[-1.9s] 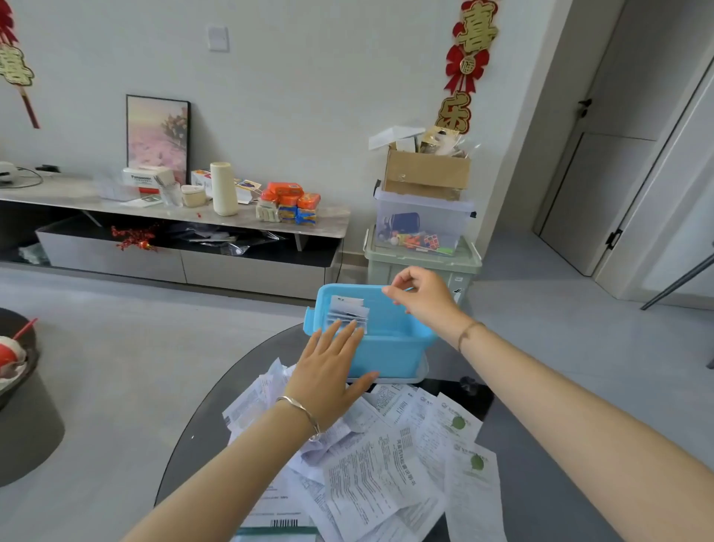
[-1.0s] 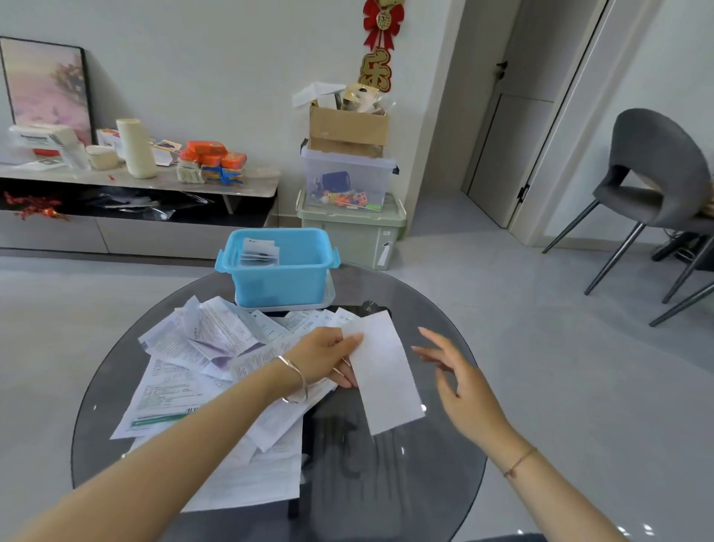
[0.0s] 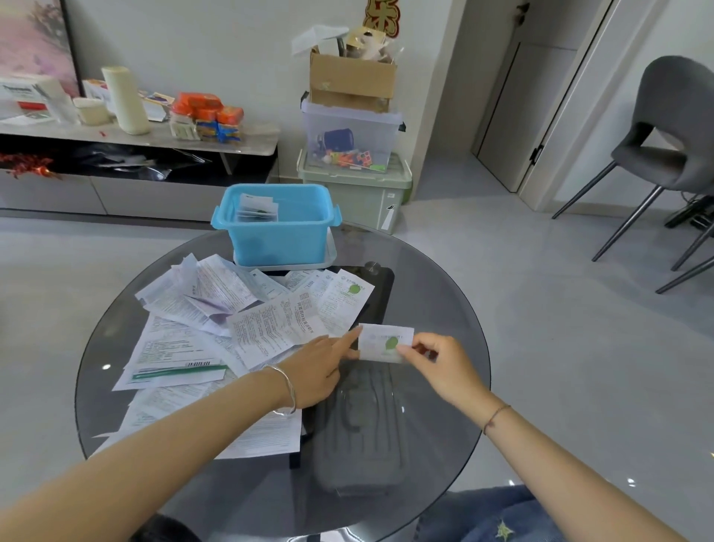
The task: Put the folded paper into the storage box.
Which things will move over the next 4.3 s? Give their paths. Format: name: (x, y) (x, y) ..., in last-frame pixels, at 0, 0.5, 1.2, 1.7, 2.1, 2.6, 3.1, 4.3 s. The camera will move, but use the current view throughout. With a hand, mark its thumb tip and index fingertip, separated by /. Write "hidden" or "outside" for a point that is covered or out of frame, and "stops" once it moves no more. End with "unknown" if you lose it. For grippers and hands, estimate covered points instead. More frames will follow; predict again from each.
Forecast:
white receipt with green logo: (385, 343) (379, 342) (378, 340) (378, 340) (377, 339) (379, 342) (379, 343) (379, 357)
left hand: (336, 365)/(364, 323) (379, 389)/(376, 341) (378, 401)/(377, 343) (384, 403)/(377, 347) (381, 402)/(379, 346) (396, 404)/(391, 347) (370, 401)/(370, 346) (372, 409)/(367, 331)
right hand: (397, 349)/(398, 357) (388, 340)/(399, 347) (386, 335)/(398, 345) (396, 329)/(398, 325) (385, 371)/(379, 363) (412, 369)/(403, 368) (407, 379)/(405, 374) (394, 352)/(393, 356)

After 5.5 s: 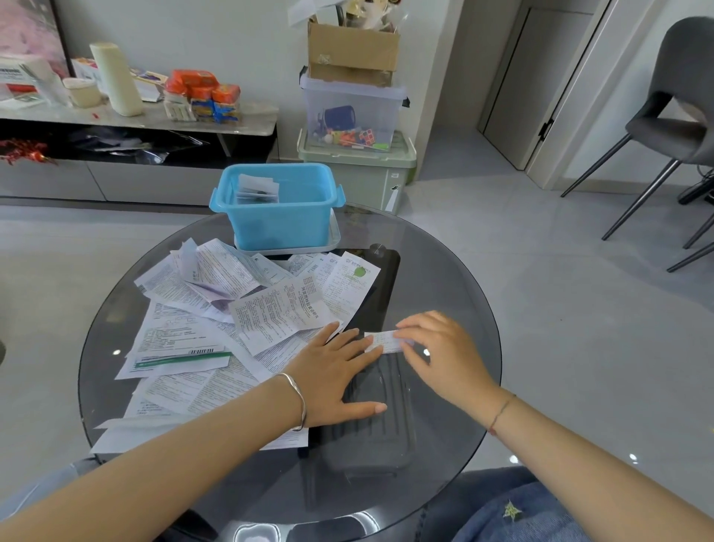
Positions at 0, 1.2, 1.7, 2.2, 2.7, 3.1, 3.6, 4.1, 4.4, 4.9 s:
white receipt with green logo: (384, 342) (389, 344) (384, 344) (385, 332) (304, 229) (271, 179) (256, 185) stops
white receipt with green logo: (349, 285) (349, 285) (349, 285) (349, 285) (349, 285) (349, 285) (349, 285) (349, 285) (347, 284) (395, 278)
left hand: (386, 401)/(387, 337) (400, 407)/(392, 338) (384, 406)/(375, 343) (377, 325)/(379, 321) (288, 215)/(283, 218) (231, 189)/(211, 176) (236, 190)/(220, 179) (313, 220)/(302, 193) (341, 267)/(329, 242) (367, 270)/(372, 257)
right hand: (402, 341)/(393, 336) (431, 372)/(413, 361) (405, 371)/(406, 356) (402, 330)/(398, 328) (320, 225)/(322, 223) (285, 176)/(292, 174) (268, 179)/(285, 182) (350, 236)/(361, 227) (364, 271)/(372, 268) (411, 232)/(409, 236)

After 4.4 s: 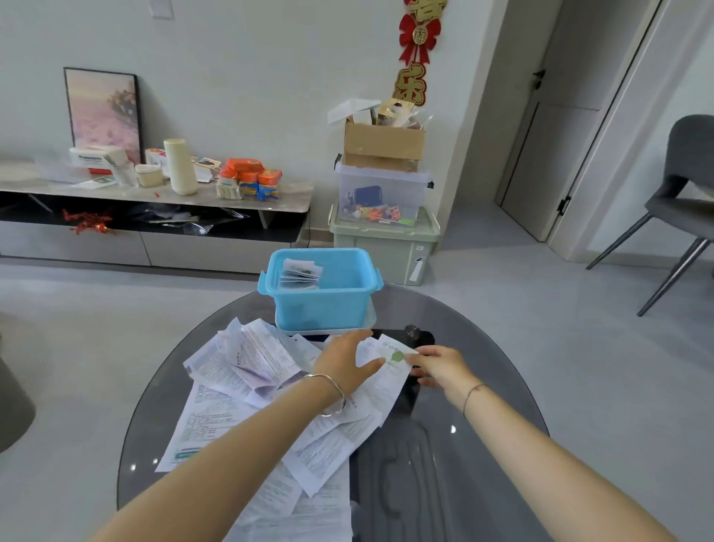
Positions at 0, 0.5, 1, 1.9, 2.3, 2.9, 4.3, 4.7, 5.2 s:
white receipt with green logo: (387, 371) (444, 376) (466, 403) (452, 440) (444, 443) (444, 439) stops
left hand: (383, 354)/(370, 327) (413, 363)/(417, 349) (437, 389)/(440, 389) (431, 475)/(427, 395) (437, 501)/(430, 435) (441, 512)/(435, 432) (452, 523)/(436, 438) (454, 528)/(437, 436) (455, 532)/(437, 435)
right hand: (404, 357)/(411, 353) (458, 327)/(454, 329) (481, 387)/(475, 378) (461, 439)/(461, 443) (448, 437)/(460, 442) (449, 429)/(459, 435) (460, 435)/(469, 422) (447, 425)/(460, 417) (445, 426)/(462, 419)

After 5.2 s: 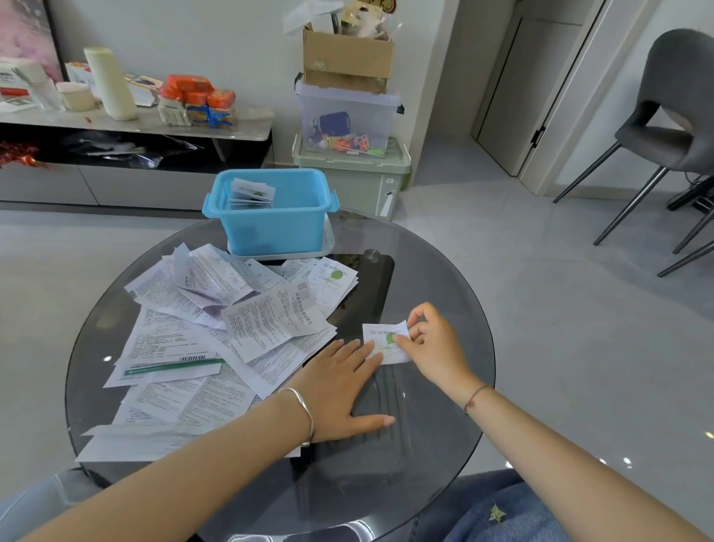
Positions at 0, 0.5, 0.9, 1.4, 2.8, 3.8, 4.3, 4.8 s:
left hand: (393, 416)/(385, 342) (394, 423)/(388, 344) (395, 421)/(388, 346) (396, 416)/(391, 352) (390, 409)/(380, 344) (387, 403)/(381, 334) (393, 408)/(381, 332) (392, 411)/(382, 333)
right hand: (395, 335)/(411, 328) (399, 330)/(409, 325) (396, 375)/(394, 366) (417, 371)/(407, 368) (404, 356)/(399, 353) (395, 333)/(397, 337) (396, 331)/(401, 333) (403, 326)/(398, 328)

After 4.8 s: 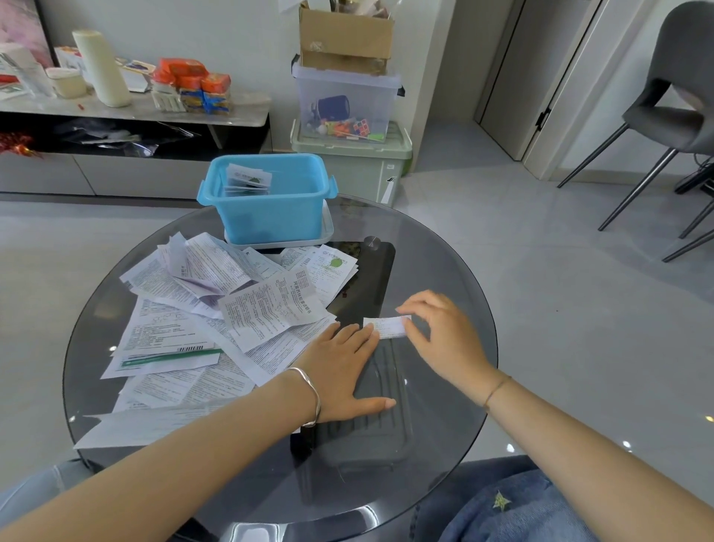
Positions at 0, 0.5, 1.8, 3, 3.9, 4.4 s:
white receipt with green logo: (387, 326) (381, 327) (380, 329) (245, 173) (241, 179) (241, 179)
white printed instruction leaflet: (272, 308) (272, 308) (272, 308) (272, 308) (271, 309) (330, 282)
left hand: (393, 400)/(382, 322) (397, 397)/(382, 324) (385, 346)/(374, 323) (229, 185)/(215, 175) (299, 254)/(292, 242) (322, 240)/(323, 251)
right hand: (404, 315)/(399, 316) (406, 353)/(387, 340) (414, 346)/(412, 341) (264, 174)/(273, 171) (313, 238)/(314, 234) (351, 275)/(346, 275)

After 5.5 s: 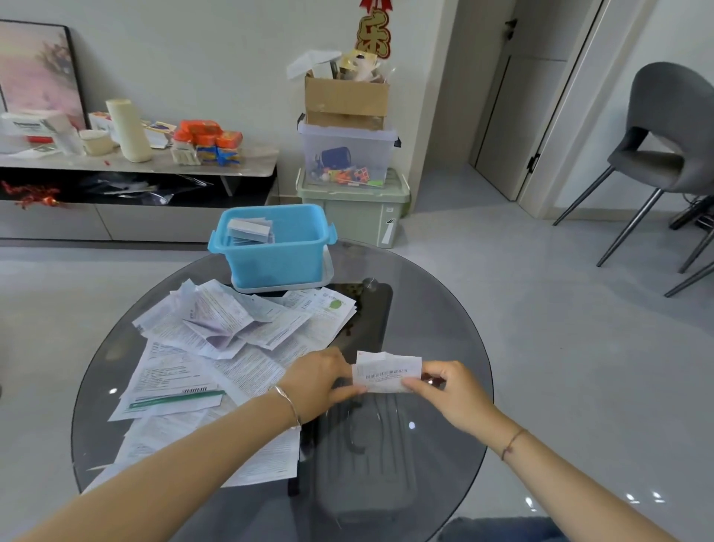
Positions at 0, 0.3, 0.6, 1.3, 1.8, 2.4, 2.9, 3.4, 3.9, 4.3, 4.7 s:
left hand: (365, 385)/(355, 380) (371, 368)/(361, 340) (396, 418)/(390, 369) (397, 437)/(395, 378) (396, 440)/(395, 374) (391, 436)/(389, 371) (393, 446)/(393, 370) (393, 440)/(397, 374) (391, 448)/(371, 380) (380, 447)/(358, 381) (376, 399)/(364, 362)
right hand: (403, 378)/(396, 373) (399, 377)/(406, 374) (401, 373)/(405, 368) (383, 355)/(391, 355) (383, 353)/(388, 355) (385, 352)/(388, 352) (411, 398)/(393, 387) (431, 406)/(416, 398) (434, 411)/(419, 402) (416, 405)/(419, 399) (398, 380)/(390, 369)

